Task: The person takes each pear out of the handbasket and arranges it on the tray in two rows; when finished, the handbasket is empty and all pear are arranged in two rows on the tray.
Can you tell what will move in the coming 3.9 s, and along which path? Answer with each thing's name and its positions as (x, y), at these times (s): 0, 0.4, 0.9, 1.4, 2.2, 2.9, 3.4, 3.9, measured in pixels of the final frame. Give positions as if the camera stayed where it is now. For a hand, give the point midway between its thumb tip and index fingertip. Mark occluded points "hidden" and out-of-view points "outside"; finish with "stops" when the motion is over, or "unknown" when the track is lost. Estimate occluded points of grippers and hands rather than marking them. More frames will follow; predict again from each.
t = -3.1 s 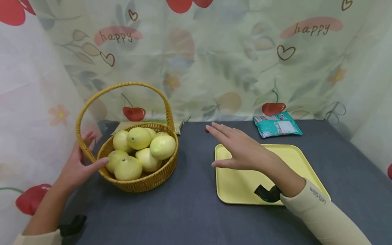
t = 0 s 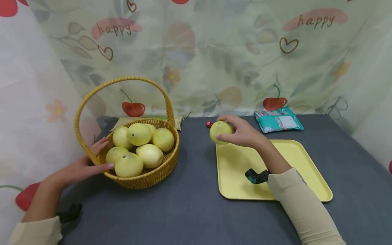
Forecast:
yellow-green pear: (221, 133) (227, 136) (227, 143) stops
right hand: (216, 129) (222, 132) (224, 138) (224, 138) (216, 134) (169, 130) (144, 131) (137, 135)

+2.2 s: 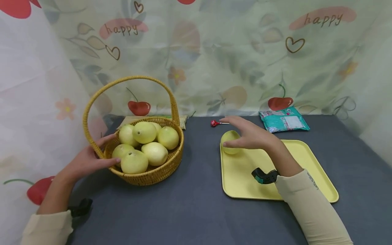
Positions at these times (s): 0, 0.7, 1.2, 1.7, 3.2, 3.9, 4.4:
yellow-green pear: (145, 132) (145, 132) (145, 132) (144, 133) (170, 125) (199, 125) (218, 126)
right hand: (220, 133) (173, 128) (149, 130) (143, 133) (167, 122) (195, 120) (214, 123)

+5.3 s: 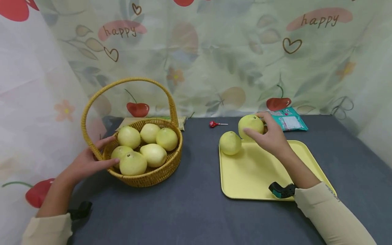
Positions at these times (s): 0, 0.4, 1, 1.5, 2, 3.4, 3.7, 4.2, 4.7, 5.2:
yellow-green pear: (251, 127) (253, 135) (253, 142) stops
yellow-green pear: (133, 164) (133, 164) (133, 164) (133, 164) (133, 164) (132, 164) (133, 163) (134, 161) (138, 158) (149, 151)
right hand: (247, 123) (249, 129) (250, 136) (252, 130) (237, 125) (132, 160) (133, 163) (135, 162) (138, 154) (149, 146)

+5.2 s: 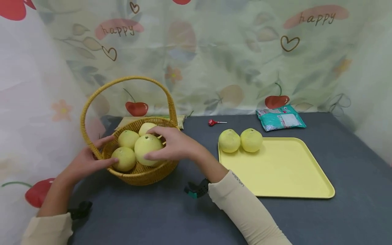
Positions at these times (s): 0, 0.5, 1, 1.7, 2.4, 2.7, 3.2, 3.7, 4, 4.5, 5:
yellow-green pear: (148, 150) (190, 143) (225, 137) (272, 126) (274, 138) stops
right hand: (148, 145) (186, 140) (221, 135) (267, 123) (268, 133) (268, 134) (267, 134) (265, 126) (244, 120) (192, 123) (158, 145)

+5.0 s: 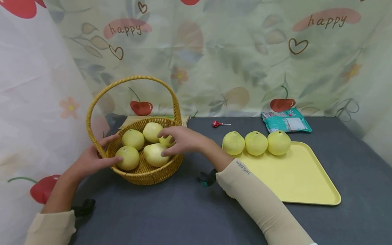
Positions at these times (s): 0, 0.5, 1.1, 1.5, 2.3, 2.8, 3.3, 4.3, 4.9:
pale yellow pear with stem: (157, 155) (154, 157) (153, 158) (152, 158) (151, 151) (157, 144) (172, 138) (236, 127) (291, 112)
right hand: (162, 145) (154, 158) (152, 160) (151, 160) (145, 153) (151, 141) (167, 133) (228, 119) (286, 98)

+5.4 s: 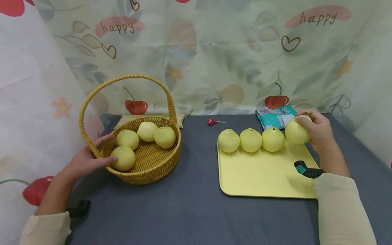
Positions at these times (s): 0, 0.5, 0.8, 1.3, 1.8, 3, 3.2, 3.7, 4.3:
pale yellow pear with stem: (298, 130) (295, 140) (296, 141) (296, 144) stops
right hand: (292, 116) (291, 126) (296, 123) (310, 116) (292, 99) (130, 146) (123, 155) (128, 156) (128, 159)

